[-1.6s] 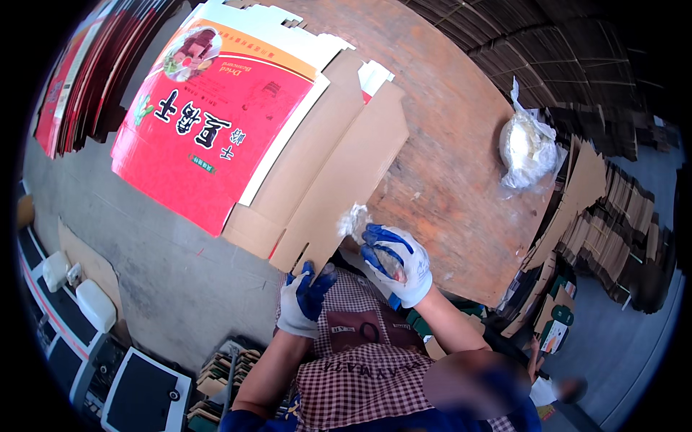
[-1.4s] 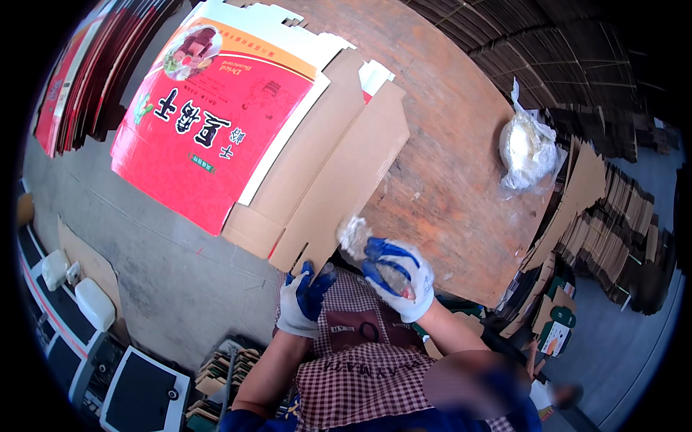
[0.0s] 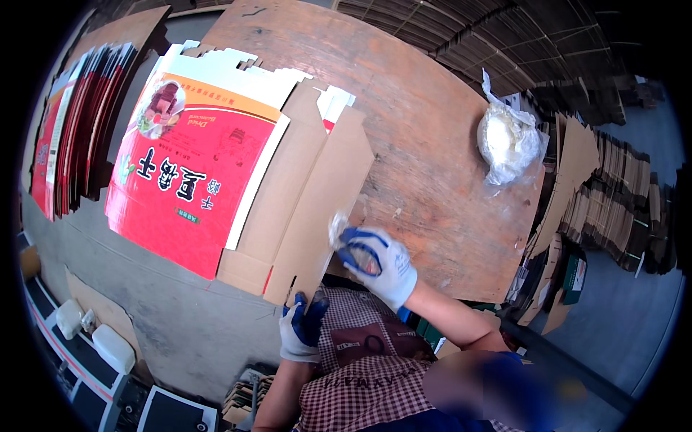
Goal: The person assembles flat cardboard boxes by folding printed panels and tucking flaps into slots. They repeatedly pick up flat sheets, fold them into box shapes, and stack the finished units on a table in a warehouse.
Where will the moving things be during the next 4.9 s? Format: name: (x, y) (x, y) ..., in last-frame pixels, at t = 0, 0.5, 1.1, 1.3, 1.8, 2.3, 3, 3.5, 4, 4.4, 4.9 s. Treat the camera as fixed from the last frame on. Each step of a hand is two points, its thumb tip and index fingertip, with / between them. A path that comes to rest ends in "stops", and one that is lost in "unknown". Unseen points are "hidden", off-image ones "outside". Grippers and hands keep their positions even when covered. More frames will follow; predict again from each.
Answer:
red printed cardboard box blank: (236, 173) (238, 168) (237, 163) (232, 166) (209, 153) (216, 144) (217, 140) (222, 137) (222, 139) (220, 140) (217, 147)
glue brush: (353, 246) (481, 176) (477, 154) stops
left hand: (298, 294)/(307, 290) (319, 302)/(318, 294) (242, 266)/(243, 232) (243, 167)/(257, 138) (261, 158)/(270, 130) (259, 140)/(271, 117) (263, 129)/(277, 100) (293, 95)/(307, 73) (288, 93)/(297, 75) (282, 79)/(288, 63) (291, 107)/(297, 76)
right hand: (346, 263)/(351, 238) (468, 190)/(467, 171) (386, 218)/(387, 203) (373, 217)/(371, 204) (301, 128)/(313, 106) (291, 124)/(301, 103) (297, 130)/(303, 98) (295, 125)/(303, 95) (292, 124)/(301, 95) (291, 124)/(303, 99) (290, 125)/(316, 100)

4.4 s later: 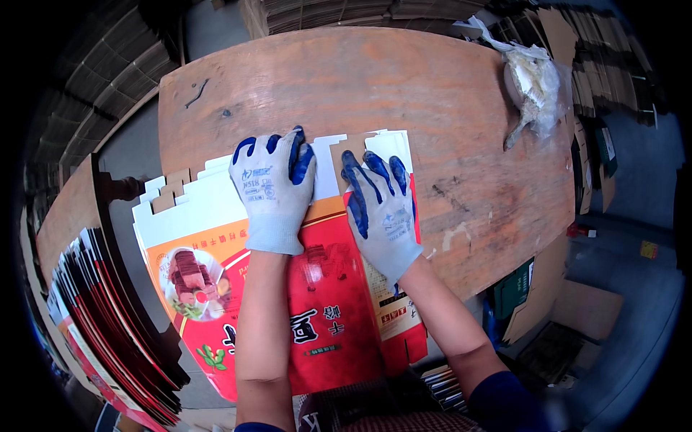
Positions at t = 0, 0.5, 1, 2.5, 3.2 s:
red printed cardboard box blank: (292, 270) (290, 274) (297, 278) (288, 279) (325, 256)
left hand: (303, 154)/(297, 132) (338, 181)/(322, 142) (344, 182)/(313, 141) (189, 283)/(179, 275) (210, 330)/(176, 303)
right hand: (353, 200)/(348, 165) (347, 197)/(358, 155) (361, 286)/(374, 252) (393, 256)/(419, 236) (462, 246)/(470, 223)

